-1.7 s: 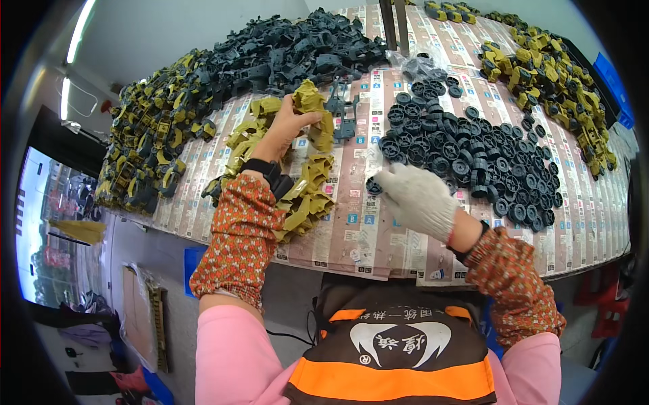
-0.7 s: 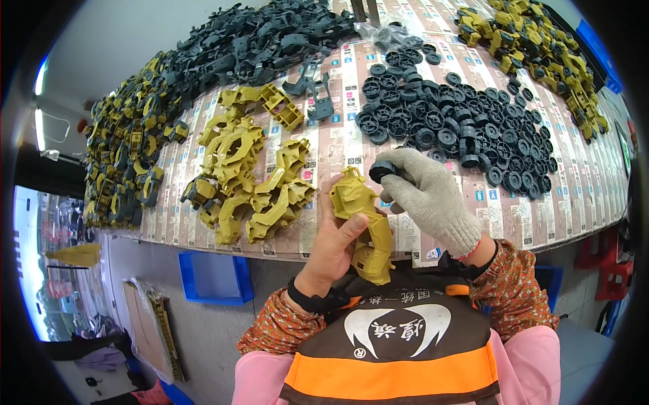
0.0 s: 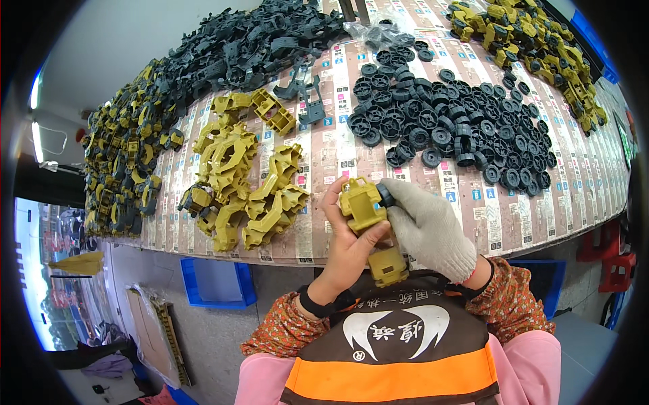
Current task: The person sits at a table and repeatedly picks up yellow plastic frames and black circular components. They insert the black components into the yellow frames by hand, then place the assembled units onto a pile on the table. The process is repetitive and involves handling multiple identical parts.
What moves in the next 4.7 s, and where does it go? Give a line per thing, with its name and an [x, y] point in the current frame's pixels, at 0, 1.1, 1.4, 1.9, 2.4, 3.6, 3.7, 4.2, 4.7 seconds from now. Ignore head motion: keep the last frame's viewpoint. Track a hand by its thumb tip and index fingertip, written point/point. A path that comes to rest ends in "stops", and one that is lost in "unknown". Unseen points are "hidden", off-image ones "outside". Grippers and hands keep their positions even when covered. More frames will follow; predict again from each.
yellow plastic toy car frame: [373, 229] [347, 214] [354, 212] [366, 212] [361, 212] [380, 229] [378, 252] [348, 230] [339, 244]
black plastic wheel: [385, 194] [357, 186] [360, 173] [366, 172] [360, 175] hidden hidden hidden hidden
black plastic wheel: hidden hidden [416, 196] [407, 239] [405, 236] hidden hidden hidden hidden
left hand: [387, 226]/[345, 181] [332, 207]/[347, 192] [349, 191]/[354, 179] [361, 190]/[357, 176] [365, 195]/[346, 176] [402, 222]/[380, 177] [403, 237]/[392, 192] [338, 216]/[323, 189] [330, 217]/[329, 199]
right hand: [393, 211]/[387, 186] [422, 195]/[423, 176] [423, 213]/[413, 186] [415, 248]/[404, 223] [415, 243]/[407, 223] [418, 208]/[382, 168] [413, 237]/[379, 208] [398, 222]/[399, 215] [415, 158]/[407, 150]

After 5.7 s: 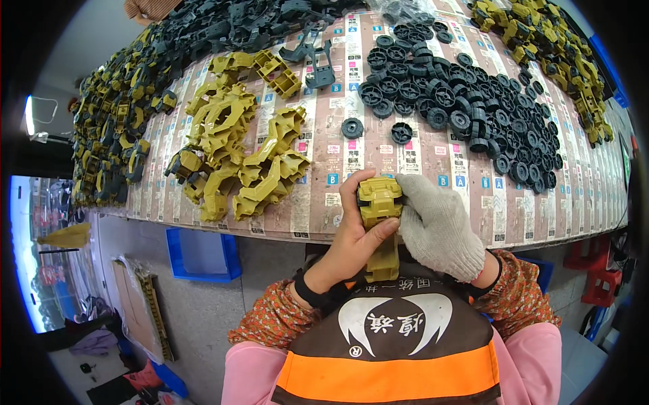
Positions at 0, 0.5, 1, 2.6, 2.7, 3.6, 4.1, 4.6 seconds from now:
yellow plastic toy car frame: [381, 223] [344, 208] [341, 193] [367, 188] [370, 184] hidden hidden hidden
yellow plastic toy car frame: hidden hidden hidden hidden hidden [224, 116] [233, 87] [306, 200]
black plastic wheel: [401, 199] [347, 158] [332, 145] hidden hidden hidden hidden hidden
black plastic wheel: [402, 133] [398, 132] [386, 208] hidden hidden hidden hidden hidden
left hand: [397, 221]/[371, 169] [341, 178]/[322, 151] [331, 166]/[306, 142] [390, 185]/[315, 141] [391, 180]/[314, 138] [226, 162]/[212, 145] [244, 114]/[230, 104] [285, 194]/[314, 169]
right hand: [407, 206]/[400, 184] [405, 138]/[409, 126] [390, 218]/[385, 198] [396, 246]/[405, 205] [394, 244]/[405, 202] [537, 46]/[533, 38] [451, 140]/[442, 129] [366, 140]/[361, 126]

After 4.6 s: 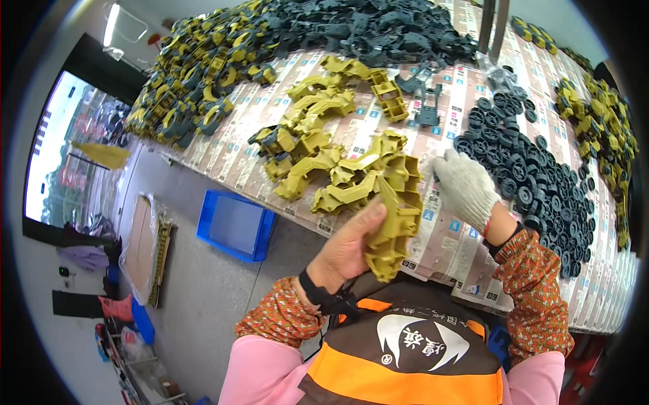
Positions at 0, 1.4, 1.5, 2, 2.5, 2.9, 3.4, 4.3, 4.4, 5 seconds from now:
yellow plastic toy car frame: [393, 218] [431, 255] [433, 256] [439, 263] [427, 246] [422, 242] [423, 233] [451, 248] [450, 253] [470, 241]
black plastic wheel: [437, 174] [460, 220] [461, 224] [453, 217] [445, 211] [439, 203] [431, 190] hidden hidden hidden
black plastic wheel: hidden hidden hidden hidden hidden [482, 226] [456, 253] hidden hidden hidden
left hand: [380, 206]/[402, 194] [447, 251]/[432, 215] [448, 255]/[433, 215] [456, 258]/[448, 220] [445, 230]/[431, 205] [437, 224]/[426, 201] [425, 212]/[421, 200] [465, 250]/[453, 199] [463, 258]/[458, 202] [462, 222]/[457, 195]
right hand: [445, 184]/[445, 171] [464, 235]/[462, 209] [463, 243]/[468, 210] [490, 222]/[489, 209] [506, 194]/[508, 184] [494, 226]/[495, 212] [461, 264]/[453, 241] [465, 282]/[457, 267] [478, 266]/[475, 242] [504, 268]/[507, 259]

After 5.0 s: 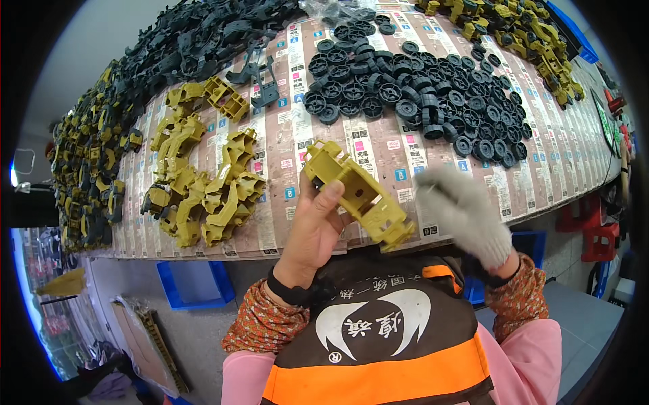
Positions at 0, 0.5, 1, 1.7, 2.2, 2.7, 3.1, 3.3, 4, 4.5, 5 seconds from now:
yellow plastic toy car frame: [359, 195] [339, 216] [348, 224] [359, 230] [372, 226] [353, 217] [329, 201] [329, 199] [324, 184] outside [388, 3]
black plastic wheel: [462, 147] [437, 166] [424, 174] [385, 194] [376, 188] [366, 182] [327, 161] [327, 157] hidden hidden hidden
black plastic wheel: [433, 132] [433, 132] [433, 132] [433, 132] [433, 132] [411, 152] [371, 211] [364, 229] hidden hidden hidden
left hand: [335, 183]/[328, 154] [336, 191]/[330, 166] [338, 192]/[344, 177] [356, 202]/[348, 171] [390, 227]/[362, 178] [351, 191]/[346, 164] [290, 175]/[330, 176] [290, 176]/[328, 173] [332, 179]/[266, 150] [195, 172]/[189, 158] [235, 82]/[203, 80]
right hand: [422, 200]/[423, 187] [440, 166]/[435, 156] [430, 185]/[416, 156] [398, 196]/[382, 181] [401, 222]/[390, 195] [424, 151]/[418, 134] [393, 223]/[373, 199] [385, 233]/[366, 213] [367, 243]/[368, 185] outside/[437, 9] [404, 59]/[400, 46]

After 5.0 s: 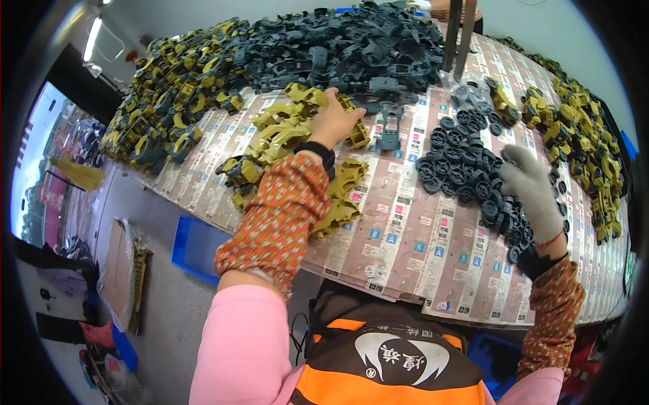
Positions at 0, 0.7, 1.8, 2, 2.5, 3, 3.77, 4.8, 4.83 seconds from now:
yellow plastic toy car frame: [352, 122] [327, 148] [395, 263] [398, 268] [382, 250] [361, 239] stops
black plastic wheel: hidden hidden [424, 236] [423, 246] [394, 219] [368, 203] [381, 219] hidden hidden
left hand: [360, 112]/[331, 92] [310, 130]/[336, 123] [405, 254]/[397, 224] [408, 263]/[399, 232] [392, 234]/[386, 222] [368, 222]/[366, 215] [388, 240]/[362, 209] [373, 232]/[371, 209] [372, 231]/[370, 209]
right hand: [505, 169]/[503, 155] [445, 167]/[446, 162] [425, 248]/[424, 231] [429, 260]/[428, 239] [431, 177]/[437, 171] [420, 214]/[426, 204] [404, 290]/[400, 266] [431, 215]/[433, 211] [431, 208]/[433, 202]

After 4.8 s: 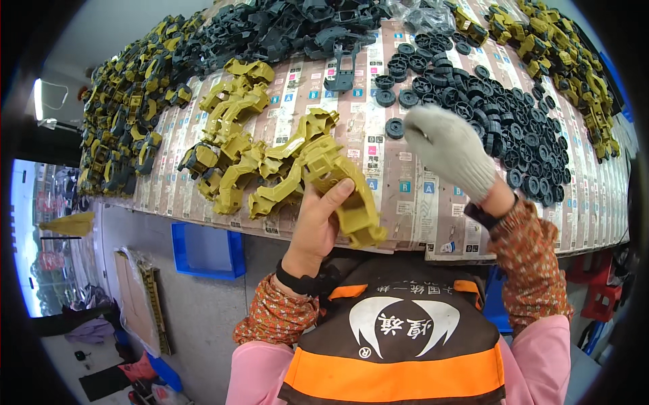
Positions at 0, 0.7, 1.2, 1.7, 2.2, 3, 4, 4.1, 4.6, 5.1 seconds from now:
yellow plastic toy car frame: [342, 191] [363, 209] [374, 210] [350, 206] [339, 197] [351, 189] [476, 24] stops
yellow plastic toy car frame: [308, 130] [308, 130] [308, 130] [308, 130] [308, 130] [308, 130] [308, 130] [313, 129] [334, 129] [382, 200]
black plastic wheel: [396, 129] [384, 161] [396, 180] [358, 166] [329, 147] [354, 135] hidden hidden hidden hidden
black plastic wheel: [385, 97] [385, 97] [385, 97] [377, 96] [377, 160] [394, 205] hidden hidden hidden hidden
black plastic wheel: hidden hidden hidden hidden hidden [396, 83] [396, 83] [396, 83] [412, 99] [405, 101]
left hand: [346, 182]/[340, 158] [368, 188]/[353, 162] [389, 205]/[353, 157] [360, 188]/[334, 158] [318, 172]/[335, 164] [372, 182]/[306, 140] [293, 142]/[284, 125] [302, 140]/[292, 123] [302, 150]/[320, 133] [369, 196]/[348, 157]
right hand: [409, 141]/[410, 135] [396, 166]/[380, 147] [407, 191]/[395, 158] [394, 107]/[382, 96] [394, 169]/[380, 146] [402, 238]/[391, 202] [486, 44]/[485, 38] [479, 52]/[475, 44] [425, 96]/[426, 93] [408, 103]/[411, 87]

